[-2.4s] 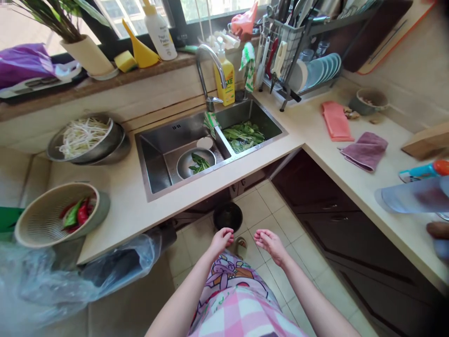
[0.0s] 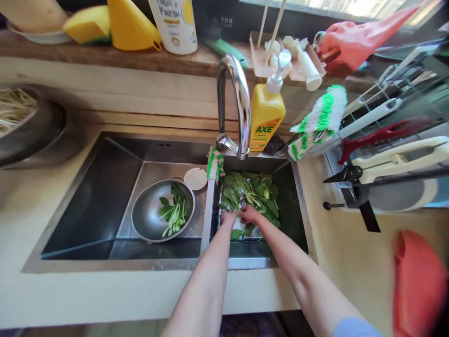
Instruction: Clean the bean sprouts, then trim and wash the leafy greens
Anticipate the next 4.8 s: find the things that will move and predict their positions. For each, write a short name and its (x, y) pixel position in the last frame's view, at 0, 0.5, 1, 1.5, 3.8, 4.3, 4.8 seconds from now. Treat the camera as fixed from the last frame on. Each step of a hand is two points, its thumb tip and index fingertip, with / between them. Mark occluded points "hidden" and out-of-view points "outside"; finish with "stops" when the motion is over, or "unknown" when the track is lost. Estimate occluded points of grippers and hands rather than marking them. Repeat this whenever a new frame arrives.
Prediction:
bunch of leafy greens: hidden (237, 205) (234, 202) (231, 198) (238, 201) (234, 202) (240, 196)
left hand: (239, 209)/(235, 208) (239, 203)/(236, 205) (238, 204)/(236, 204) (238, 202)/(235, 201) (242, 201)/(241, 203) (238, 202)/(237, 202) (248, 200)/(243, 202)
right hand: (236, 215)/(240, 213) (238, 207)/(238, 209) (236, 208)/(240, 208) (241, 204)/(242, 204) (239, 209)/(237, 209) (248, 212)/(243, 210) (248, 224)/(249, 223)

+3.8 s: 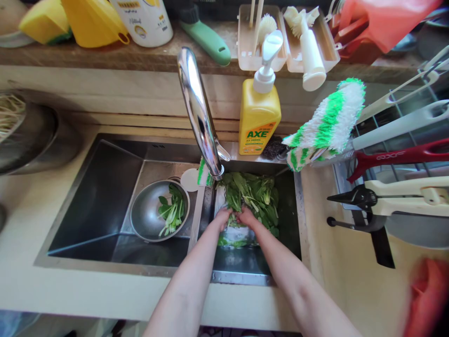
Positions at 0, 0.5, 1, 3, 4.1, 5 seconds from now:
bunch of leafy greens: (234, 206) (229, 208) (232, 205) (227, 211) (142, 213) (164, 215)
left hand: (238, 207)/(236, 208) (233, 208)/(232, 208) (240, 210)/(235, 212) (233, 220)/(233, 216) (152, 214)/(152, 209) (139, 215)/(139, 211)
right hand: (234, 214)/(233, 214) (243, 220)/(238, 217) (242, 232)/(243, 231) (244, 216)/(245, 209) (243, 227)/(243, 222) (242, 227)/(241, 223)

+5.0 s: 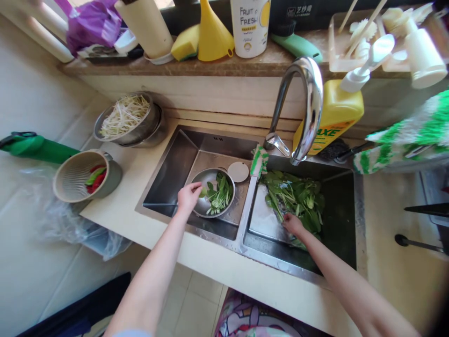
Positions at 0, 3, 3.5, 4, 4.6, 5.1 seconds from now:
bunch of leafy greens: (277, 208) (270, 200) (275, 194) (276, 202) (278, 199) (232, 185)
single pale green leaf: hidden hidden hidden hidden (293, 216) outside
left hand: (203, 189)/(202, 187) (279, 205)/(275, 205) (283, 200)/(278, 201) (276, 204)/(277, 206) (281, 208)/(282, 207) (230, 204)/(233, 203)
right hand: (281, 223)/(281, 219) (278, 207)/(277, 208) (280, 210)/(277, 207) (279, 212)/(280, 213) (300, 233)/(297, 237) outside

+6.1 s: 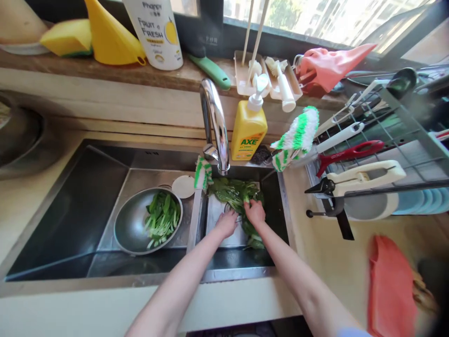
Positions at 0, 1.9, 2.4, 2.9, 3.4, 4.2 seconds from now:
right hand: (245, 205)/(247, 208) (225, 214)/(229, 217) (228, 211)/(230, 214) (229, 215)/(231, 217) (235, 222)/(236, 224) (242, 212)/(241, 209)

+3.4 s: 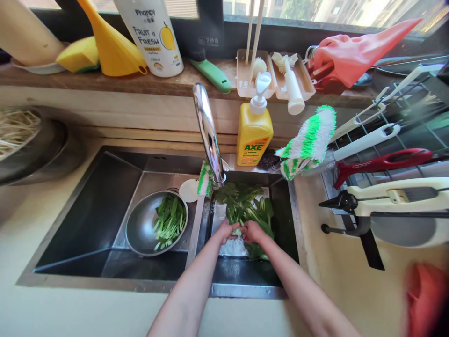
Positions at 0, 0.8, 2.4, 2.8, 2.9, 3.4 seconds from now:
bunch of leafy greens: (234, 218) (230, 221) (229, 218) (230, 217) (227, 216) (227, 227)
small green leaf with stalk: hidden hidden hidden (247, 215) (255, 222) outside
left hand: (241, 222)/(238, 222) (235, 217)/(234, 219) (237, 218)/(234, 220) (235, 219)/(234, 221) (232, 221)/(231, 223) (232, 229)/(231, 230)
right hand: (240, 229)/(241, 232) (248, 218)/(248, 216) (234, 222)/(237, 224) (247, 224)/(247, 227) (257, 234)/(255, 239) outside

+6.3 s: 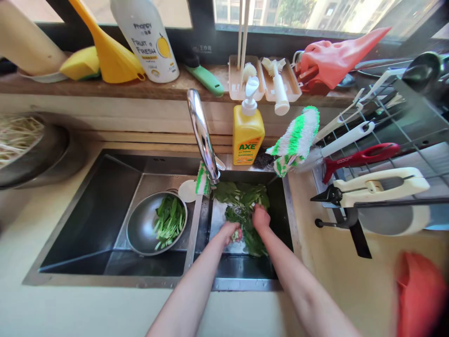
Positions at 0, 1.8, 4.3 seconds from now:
bunch of leafy greens: (234, 223) (160, 220) hidden
left hand: (237, 226)/(235, 226) (168, 225)/(162, 221) (229, 215)/(226, 216)
right hand: (255, 212)/(254, 210) outside unknown

